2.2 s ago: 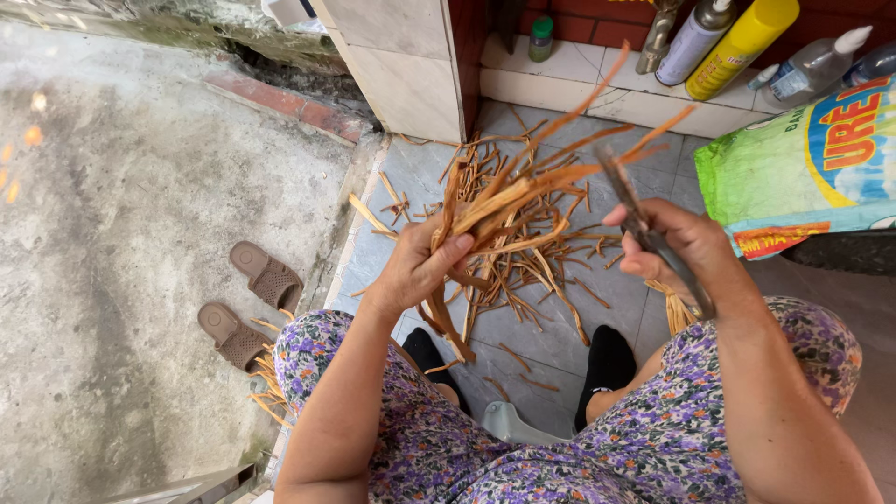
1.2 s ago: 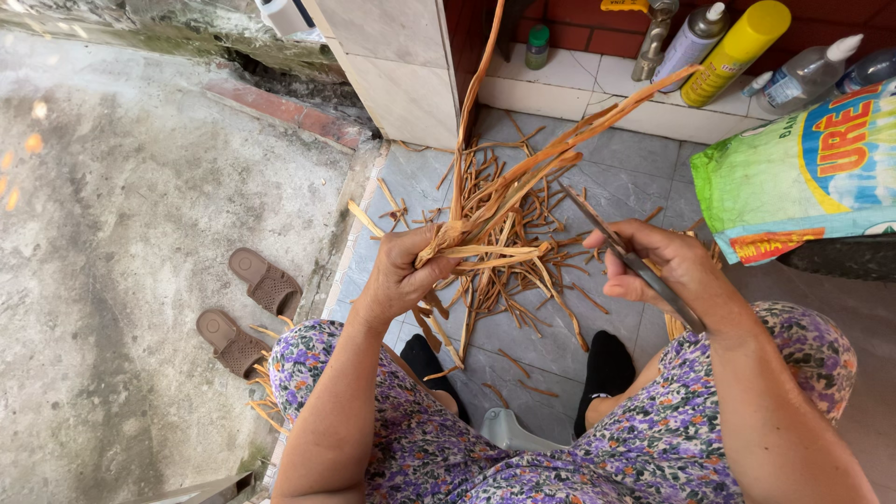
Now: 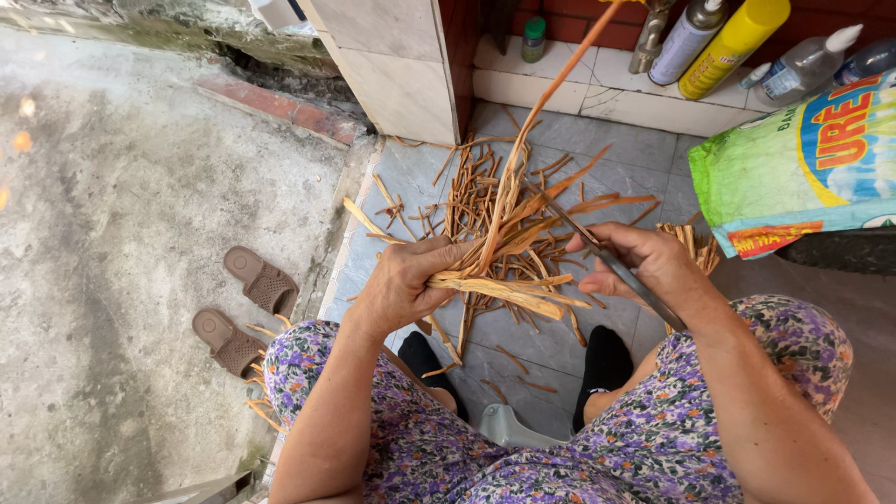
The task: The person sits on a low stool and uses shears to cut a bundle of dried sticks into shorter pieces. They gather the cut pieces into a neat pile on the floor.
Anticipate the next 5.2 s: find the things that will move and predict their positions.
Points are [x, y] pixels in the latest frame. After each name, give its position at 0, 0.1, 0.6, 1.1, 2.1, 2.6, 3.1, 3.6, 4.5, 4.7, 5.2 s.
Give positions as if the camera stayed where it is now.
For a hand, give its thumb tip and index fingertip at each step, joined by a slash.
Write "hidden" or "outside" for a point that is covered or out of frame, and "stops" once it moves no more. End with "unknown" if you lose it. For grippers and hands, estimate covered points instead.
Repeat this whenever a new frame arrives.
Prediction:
metal shears with dark handles: [602, 255] [602, 251] [624, 225] [655, 222] [576, 243] [636, 214] [578, 234] [594, 222] [574, 209] [542, 241] [535, 224]
splayed bunch of dried brown stalks: [462, 266] [462, 266] [486, 294] [404, 240] [444, 257] [384, 228] [394, 235] [378, 229] [377, 224] [369, 217] [404, 227]
left hand: [463, 282]/[481, 241] [461, 281]/[479, 241] [484, 311]/[510, 268] [418, 237]/[429, 207] [450, 281]/[474, 248] [394, 231]/[405, 194] [408, 231]/[422, 191] [390, 205]/[403, 198] [382, 198]/[407, 189] [365, 189]/[398, 173] [406, 201]/[441, 186]
right hand: [583, 289]/[571, 245] [588, 291]/[581, 250] [603, 252]/[591, 208] [628, 253]/[618, 213] [564, 270]/[551, 246] [629, 242]/[601, 215] [564, 256]/[551, 231] [593, 236]/[567, 226] [579, 201]/[549, 212] [549, 248]/[519, 252] [541, 219]/[516, 238]

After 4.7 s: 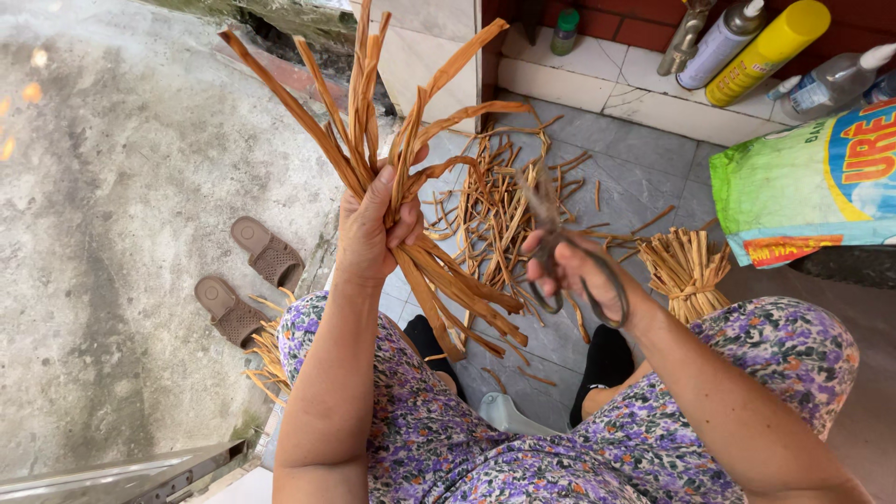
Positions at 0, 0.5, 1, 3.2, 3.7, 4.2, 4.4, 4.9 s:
metal shears with dark handles: [556, 238] [549, 221] [526, 236] hidden [619, 174] [591, 162] [568, 171] [559, 170]
splayed bunch of dried brown stalks: [386, 196] [421, 210] [455, 191] [335, 420] hidden hidden hidden hidden
bunch of long pale dried stalks: hidden hidden hidden hidden [389, 219] [392, 231] [388, 228] [357, 144]
left hand: [386, 167]/[419, 155] [427, 183]/[462, 172] [446, 145]/[463, 156] [375, 439]/[362, 461] [383, 262]/[377, 252] [389, 233]/[392, 223] [388, 224]/[387, 220] [341, 164]/[349, 170]
right hand: [563, 245]/[530, 247] [557, 216]/[528, 233] [502, 277]/[513, 222] unknown

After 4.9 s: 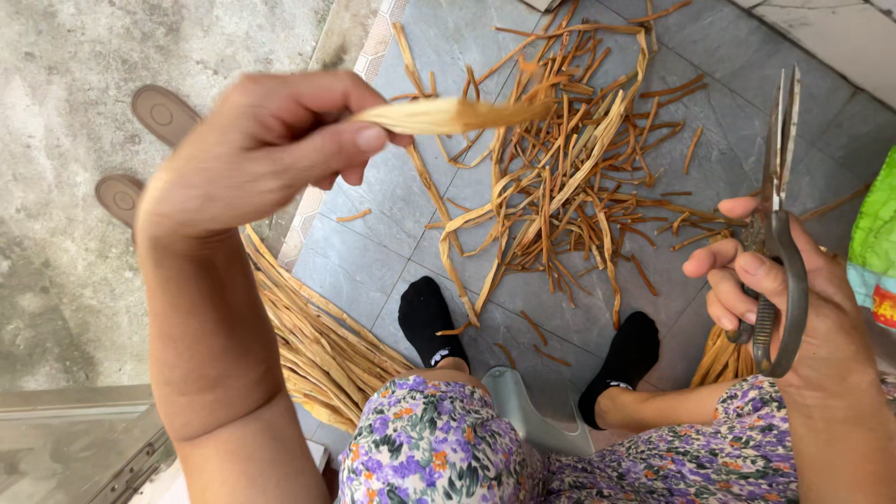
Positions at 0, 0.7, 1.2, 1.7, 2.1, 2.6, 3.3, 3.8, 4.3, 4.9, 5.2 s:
metal shears with dark handles: [774, 231] [773, 231] [766, 221] [783, 229] [794, 211] outside outside [803, 202] [788, 195] [778, 207] [706, 181]
bunch of long pale dried stalks: [420, 116] [424, 68] outside [409, 77] [423, 59] [493, 88] [574, 121] [699, 123] [621, 99] [483, 113] [636, 107]
left hand: [368, 136]/[379, 140] [412, 71]/[410, 67] [406, 1]/[398, 17] [390, 98]/[393, 84] [423, 80]/[401, 59] unknown
right hand: [749, 260]/[730, 208] [752, 253]/[736, 209] [739, 250]/[722, 199] [754, 252]/[743, 203] [765, 235]/[754, 186] [887, 275]/[876, 209] outside [755, 217]/[796, 179] [751, 197]/[782, 170] [729, 214]/[762, 195] [668, 198]/[698, 178]

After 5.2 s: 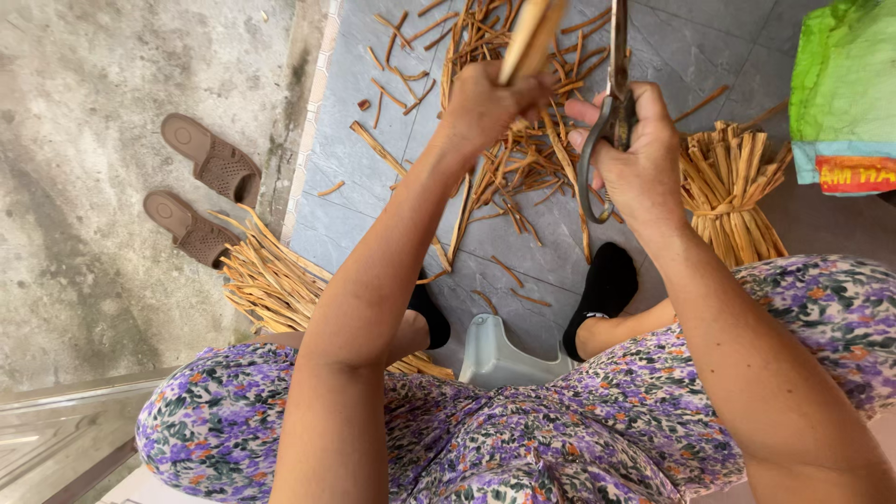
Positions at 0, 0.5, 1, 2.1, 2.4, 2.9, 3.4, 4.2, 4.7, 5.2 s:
metal shears with dark handles: [613, 105] [662, 99] [684, 86] [589, 102] [635, 97] [634, 95] [663, 87] [661, 79] [700, 73] [755, 73]
bunch of long pale dried stalks: [524, 53] [561, 134] [473, 62] [523, 71] [501, 48] [458, 126] [446, 18] [444, 122] [417, 51] hidden
left hand: [546, 77]/[536, 94] [591, 161]/[589, 157] [488, 86]/[496, 105] [558, 96]/[555, 105] [504, 80]/[503, 62] [431, 171]/[423, 158] [440, 63]/[441, 54] [394, 144]/[393, 141] [388, 88]/[375, 85] unknown
right hand: [579, 133]/[605, 105] [627, 97]/[638, 79] [643, 97]/[663, 80] [557, 134]/[579, 112] [594, 124]/[615, 100] [596, 128]/[612, 104] [619, 117]/[639, 90] [623, 116]/[636, 87] [655, 105]/[675, 77] [707, 96]/[732, 64]

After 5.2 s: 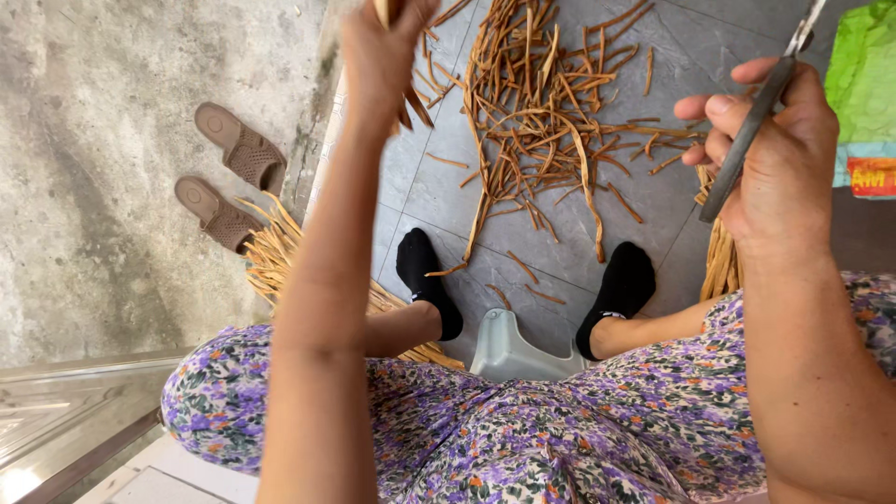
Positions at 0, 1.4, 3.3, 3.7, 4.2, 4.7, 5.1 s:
metal shears with dark handles: [773, 87] [639, 96] [797, 76] [786, 70] [767, 78] [648, 79] [770, 64]
bunch of long pale dried stalks: hidden [527, 91] [462, 37] [460, 148] [475, 128] [541, 56] [450, 42]
right hand: [722, 109]/[749, 78] [605, 114]/[624, 97] [752, 79]/[778, 65] [734, 84]/[765, 60] [715, 89]/[744, 65] [597, 136]/[634, 77] [724, 51]/[732, 42]

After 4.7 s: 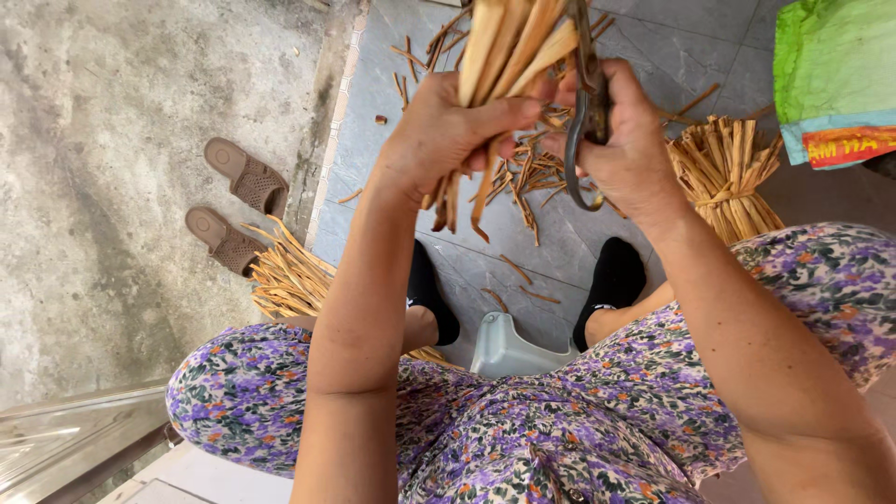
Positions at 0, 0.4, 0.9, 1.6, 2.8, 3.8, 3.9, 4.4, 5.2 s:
metal shears with dark handles: [588, 91] [694, 73] [749, 85] outside [622, 103] [630, 88] [665, 95] [580, 224] [551, 203]
bunch of long pale dried stalks: [490, 77] [414, 71] [545, 148] [554, 62] [514, 83] [525, 158] [498, 141] [402, 87] [432, 96]
left hand: [531, 107]/[522, 117] [448, 51]/[457, 52] [558, 177]/[569, 171] [595, 87]/[595, 82] [529, 15]/[552, 29] [547, 142]/[560, 133] [506, 116]/[523, 104] [380, 51]/[400, 24] [414, 61]/[440, 37]
right hand: [550, 144]/[576, 90] [653, 64]/[660, 56] [716, 59]/[725, 41] outside [576, 143]/[606, 112] [584, 109]/[609, 69] [598, 125]/[638, 79] [539, 279]/[562, 197] [505, 243]/[540, 184]

